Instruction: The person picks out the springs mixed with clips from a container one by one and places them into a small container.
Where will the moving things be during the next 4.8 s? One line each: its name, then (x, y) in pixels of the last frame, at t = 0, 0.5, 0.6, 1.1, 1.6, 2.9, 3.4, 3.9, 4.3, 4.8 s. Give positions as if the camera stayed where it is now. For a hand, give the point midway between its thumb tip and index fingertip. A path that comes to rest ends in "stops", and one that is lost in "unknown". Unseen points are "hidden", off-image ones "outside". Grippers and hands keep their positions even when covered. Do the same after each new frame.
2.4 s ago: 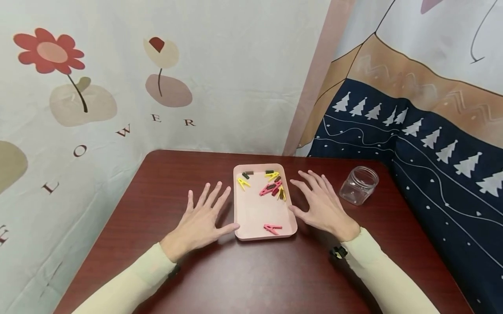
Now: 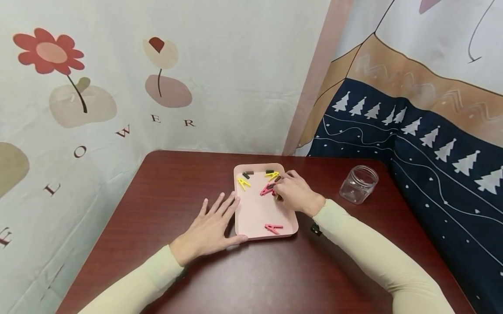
small dark spring: hidden hidden hidden (279, 195) (281, 195) (301, 185) (317, 179) (334, 174) (347, 171) (361, 168)
right hand: (271, 200) (270, 202) (270, 202) (271, 201) (271, 198) (294, 187) (310, 180) (328, 174) (341, 170) (355, 168)

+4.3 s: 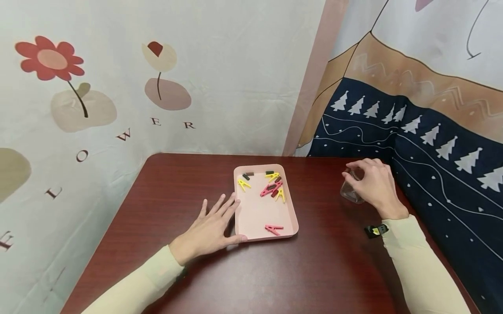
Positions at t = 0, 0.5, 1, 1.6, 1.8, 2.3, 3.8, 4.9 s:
small dark spring: (347, 170) (361, 167) (364, 169) hidden hidden hidden hidden hidden
right hand: (341, 170) (355, 167) (357, 170) (357, 170) (357, 170) (358, 170) (320, 170) (289, 176)

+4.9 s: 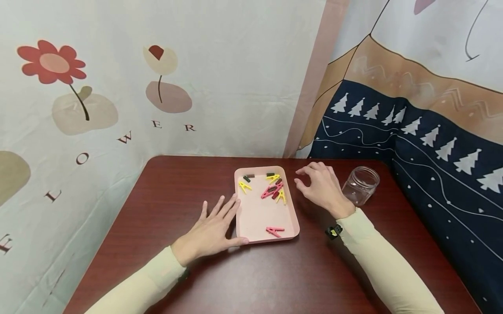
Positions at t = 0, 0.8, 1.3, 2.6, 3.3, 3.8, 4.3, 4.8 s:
small dark green spring: (247, 179) (247, 179) (247, 179) (247, 178) (250, 177) (252, 177) (256, 178) (261, 180)
right hand: (290, 178) (262, 178) (247, 178) (237, 181) (240, 180) (243, 178) (248, 181) (253, 183)

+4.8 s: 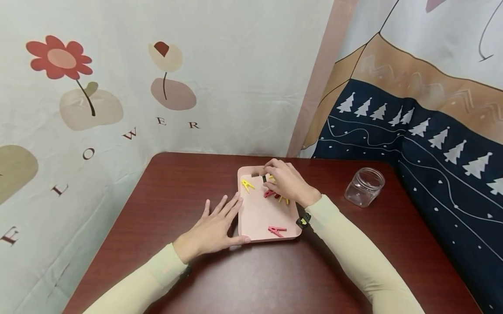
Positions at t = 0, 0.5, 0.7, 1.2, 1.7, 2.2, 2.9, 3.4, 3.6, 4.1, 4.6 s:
small dark green spring: (264, 179) (271, 181) (275, 182) (289, 183) (306, 184) (325, 177) (351, 170) (365, 169) (366, 171) (366, 173) hidden
right hand: (256, 181) (263, 184) (266, 184) (282, 185) (298, 185) (318, 178) (344, 171) (359, 170) (360, 171) stops

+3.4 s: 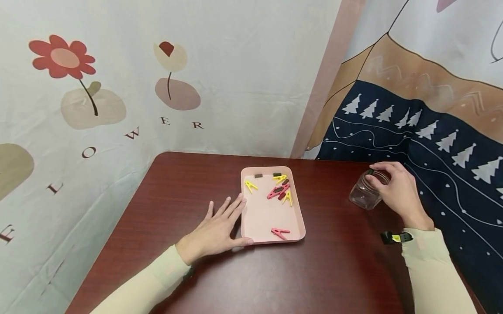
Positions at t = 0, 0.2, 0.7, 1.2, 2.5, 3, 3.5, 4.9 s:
right hand: (364, 172) (366, 173) (366, 176) (366, 176) (364, 176) (361, 174) (349, 175) (286, 186)

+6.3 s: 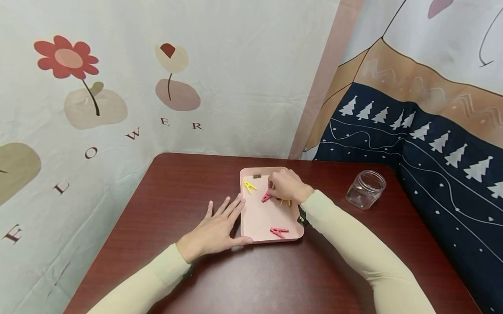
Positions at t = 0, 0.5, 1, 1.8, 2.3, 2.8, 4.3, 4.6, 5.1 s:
small dark spring: (270, 185) (269, 184) (268, 183) (273, 184) (275, 184) (279, 182) (317, 179) (329, 177) (351, 175)
right hand: (262, 193) (260, 194) (260, 191) (261, 190) (264, 187) (270, 185) (310, 179) (321, 176) (345, 174)

